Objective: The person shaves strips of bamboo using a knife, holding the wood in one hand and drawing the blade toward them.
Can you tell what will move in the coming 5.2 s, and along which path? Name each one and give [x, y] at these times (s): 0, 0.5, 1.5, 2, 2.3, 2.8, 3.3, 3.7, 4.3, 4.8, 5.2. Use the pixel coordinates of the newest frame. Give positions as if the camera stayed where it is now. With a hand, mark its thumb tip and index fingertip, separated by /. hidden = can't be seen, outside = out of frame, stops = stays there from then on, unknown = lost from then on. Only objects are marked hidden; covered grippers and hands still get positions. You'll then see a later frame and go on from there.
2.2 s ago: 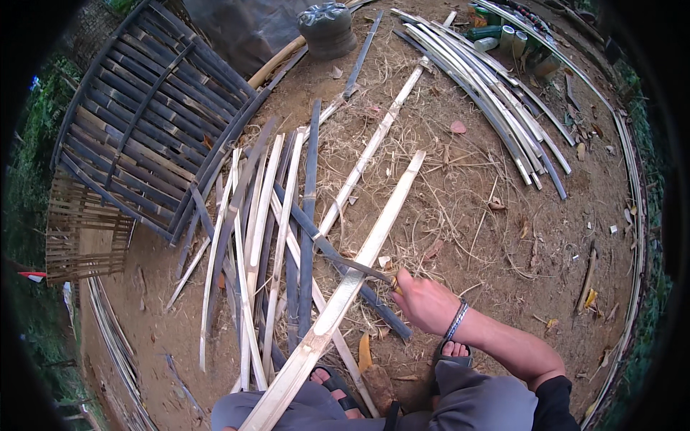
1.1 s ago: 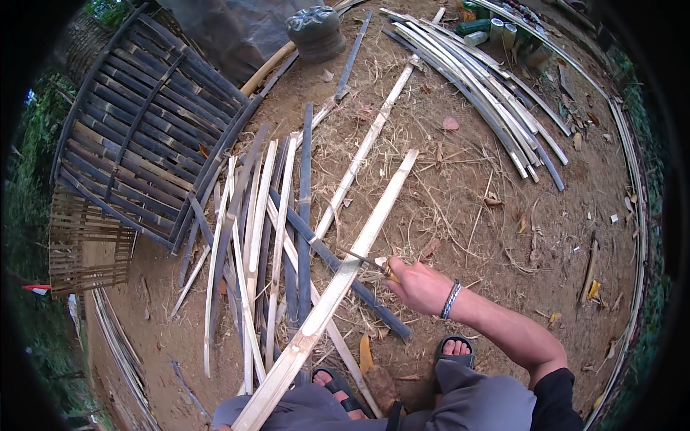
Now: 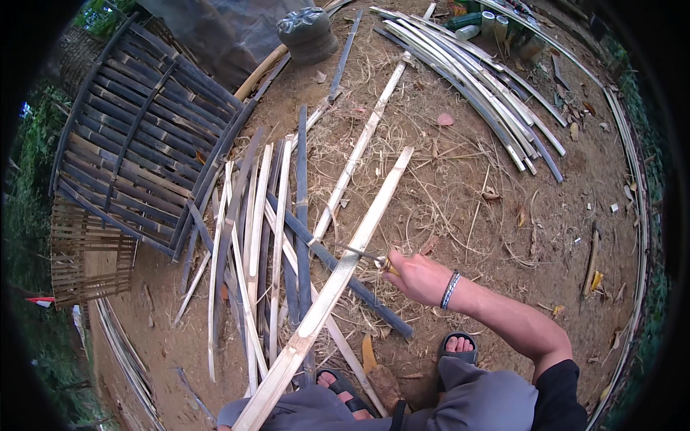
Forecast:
long pale bamboo strip: [333, 289] [335, 286] [336, 284] [337, 281] [337, 282] [337, 276] [339, 272] [337, 268] [344, 264] [342, 263] [342, 259]
knife with yellow handle: [369, 256] [377, 242] [372, 261] [376, 249] [371, 253] [387, 226] [377, 240] [382, 221] [410, 193] [380, 233] [392, 210]
right hand: [389, 275]/[402, 266] [395, 263]/[407, 257] [393, 268]/[406, 263] [393, 258]/[406, 253] [392, 262]/[402, 257] [403, 240]/[414, 236] [398, 247]/[409, 242] [401, 238]/[412, 237] [415, 218]/[425, 218] [396, 240]/[408, 234] [406, 222]/[414, 218]

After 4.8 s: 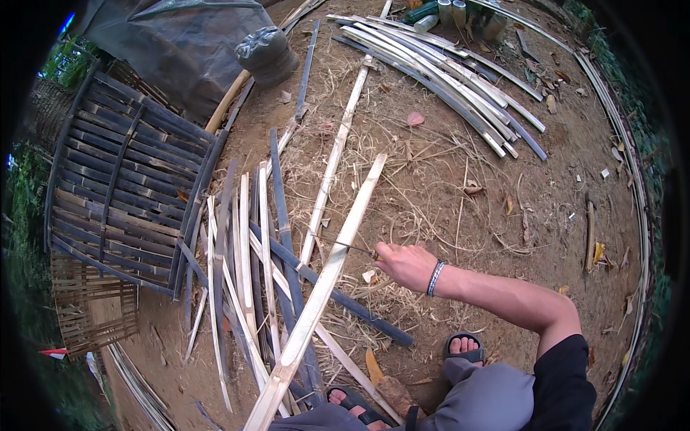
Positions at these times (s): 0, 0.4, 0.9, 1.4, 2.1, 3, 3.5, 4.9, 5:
long pale bamboo strip: [323, 289] [324, 284] [325, 281] [324, 279] [322, 283] [308, 307] [306, 352] [307, 388] [305, 392]
knife with yellow handle: [361, 250] [371, 224] [358, 230] [350, 246] [351, 243] [355, 224] [332, 303] [343, 376] [349, 363]
right hand: [379, 255]/[390, 246] [387, 235]/[395, 229] [384, 239]/[387, 234] [385, 243]/[388, 239] [381, 246]/[383, 242] [371, 242]/[383, 237] [367, 341]/[369, 318] [383, 392]/[395, 375] [384, 392]/[396, 376]

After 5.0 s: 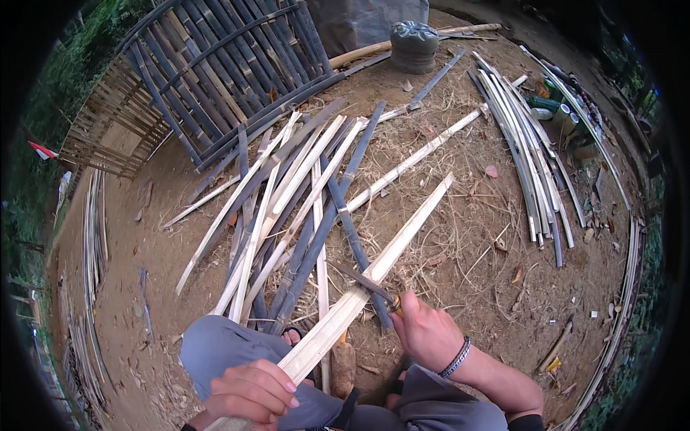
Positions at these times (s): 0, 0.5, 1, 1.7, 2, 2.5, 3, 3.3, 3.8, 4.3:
long pale bamboo strip: [384, 264] [385, 265] [392, 262] [396, 244] [402, 241] [398, 243] [405, 248] [409, 262] [428, 270] [403, 251]
knife with yellow handle: [376, 289] [371, 303] [373, 287] [394, 252] [407, 241] [389, 242] [415, 235] [417, 245] [447, 226] [404, 240]
left hand: outside/[265, 419] [268, 426]/[267, 419] outside/[277, 428] outside/[260, 419] outside/[258, 418] [248, 430]/[252, 411] outside/[265, 421] outside outside outside/[270, 427]
right hand: [389, 329]/[405, 320] [392, 324]/[408, 316] [401, 310]/[417, 301] [402, 287]/[418, 283] [408, 276]/[421, 274] [409, 259]/[419, 261] [423, 249]/[435, 249] [436, 262]/[448, 262] [450, 248]/[459, 247] [421, 252]/[431, 253]

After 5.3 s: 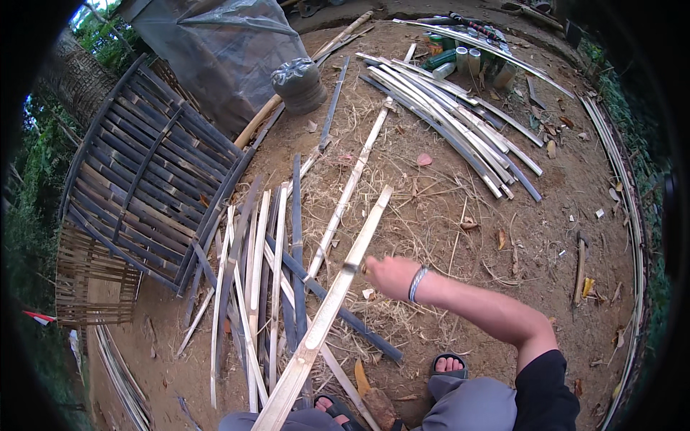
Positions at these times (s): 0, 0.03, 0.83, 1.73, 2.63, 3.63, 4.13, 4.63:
long pale bamboo strip: [334, 298] [331, 299] [318, 325] [370, 334] hidden hidden hidden [363, 309]
knife with yellow handle: [357, 268] [344, 286] [332, 330] [412, 309] [419, 295] [402, 258] [440, 268] [423, 276]
left hand: outside outside outside outside/[142, 422] unknown
right hand: [366, 279]/[374, 271] [354, 299]/[363, 290] [358, 343]/[368, 332] [426, 323]/[438, 320] [425, 318]/[433, 311] [421, 290]/[430, 274] [432, 294]/[444, 280] [437, 306]/[444, 287]

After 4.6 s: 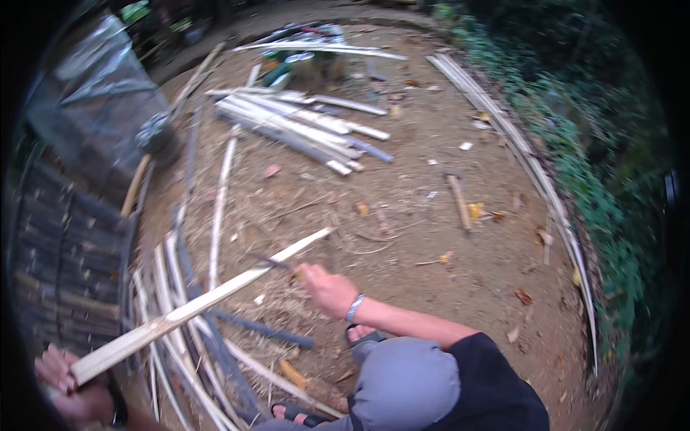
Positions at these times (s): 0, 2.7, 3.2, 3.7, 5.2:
knife with yellow handle: [282, 266] [298, 260] [270, 267] [304, 254] [301, 256]
right hand: [306, 286]/[306, 269] [310, 276]/[313, 268] [304, 283]/[302, 268] [317, 273]/[321, 266] [324, 275]/[323, 269]

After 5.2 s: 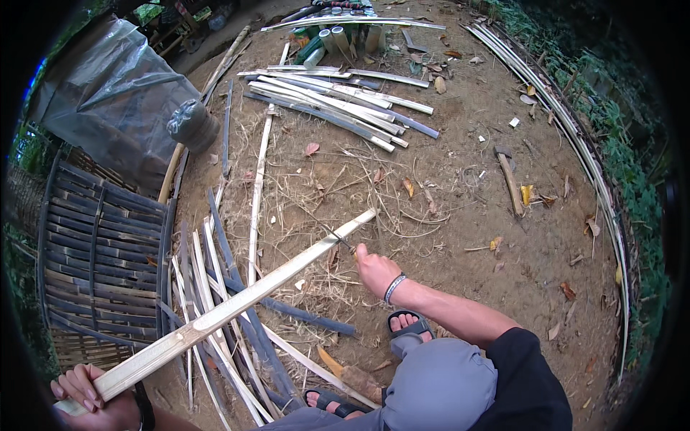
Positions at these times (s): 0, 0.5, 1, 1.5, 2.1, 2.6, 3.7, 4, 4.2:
knife with yellow handle: [342, 239] [330, 246] [341, 240] [351, 238] [334, 244] [347, 238] [353, 237] [346, 238] [353, 234]

